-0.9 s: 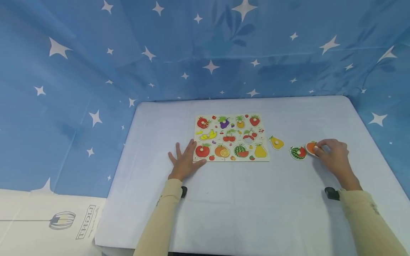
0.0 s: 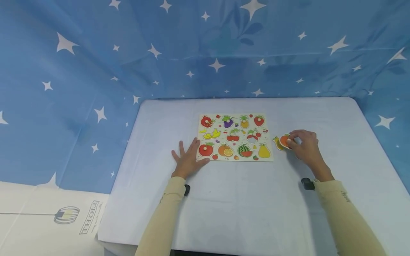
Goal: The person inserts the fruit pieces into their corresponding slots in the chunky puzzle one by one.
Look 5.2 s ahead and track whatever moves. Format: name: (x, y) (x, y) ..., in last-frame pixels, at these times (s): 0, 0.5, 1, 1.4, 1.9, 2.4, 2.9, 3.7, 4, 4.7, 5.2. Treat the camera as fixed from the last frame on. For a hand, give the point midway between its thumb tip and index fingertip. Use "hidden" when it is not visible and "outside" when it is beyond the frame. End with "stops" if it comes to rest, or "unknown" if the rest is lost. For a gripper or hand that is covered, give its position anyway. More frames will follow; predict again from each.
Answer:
orange fruit puzzle piece: (287, 142) (268, 140) (245, 142) (233, 145) (225, 149) stops
right hand: (292, 141) (272, 139) (249, 141) (236, 145) (229, 149) (227, 150) (224, 144) (248, 140) (264, 140) (299, 151) (308, 155)

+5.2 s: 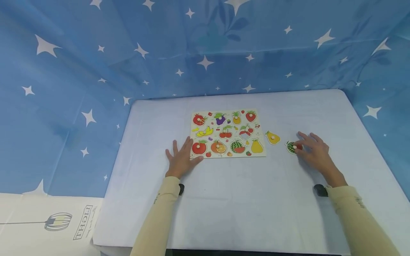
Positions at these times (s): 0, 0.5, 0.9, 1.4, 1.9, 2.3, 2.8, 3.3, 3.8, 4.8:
watermelon puzzle piece: (294, 147) (294, 147) (292, 147) (277, 144) (254, 144) (241, 146) (238, 146) stops
right hand: (299, 148) (299, 148) (297, 148) (281, 145) (258, 144) (245, 147) (241, 147) (239, 148) (245, 139) (275, 138)

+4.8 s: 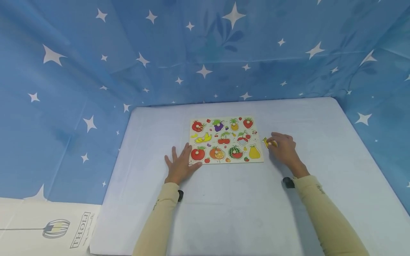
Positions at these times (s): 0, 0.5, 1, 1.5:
yellow pear puzzle piece: (270, 144) (269, 144) (259, 150) (254, 152)
right hand: (272, 144) (275, 145) (264, 151) (258, 154)

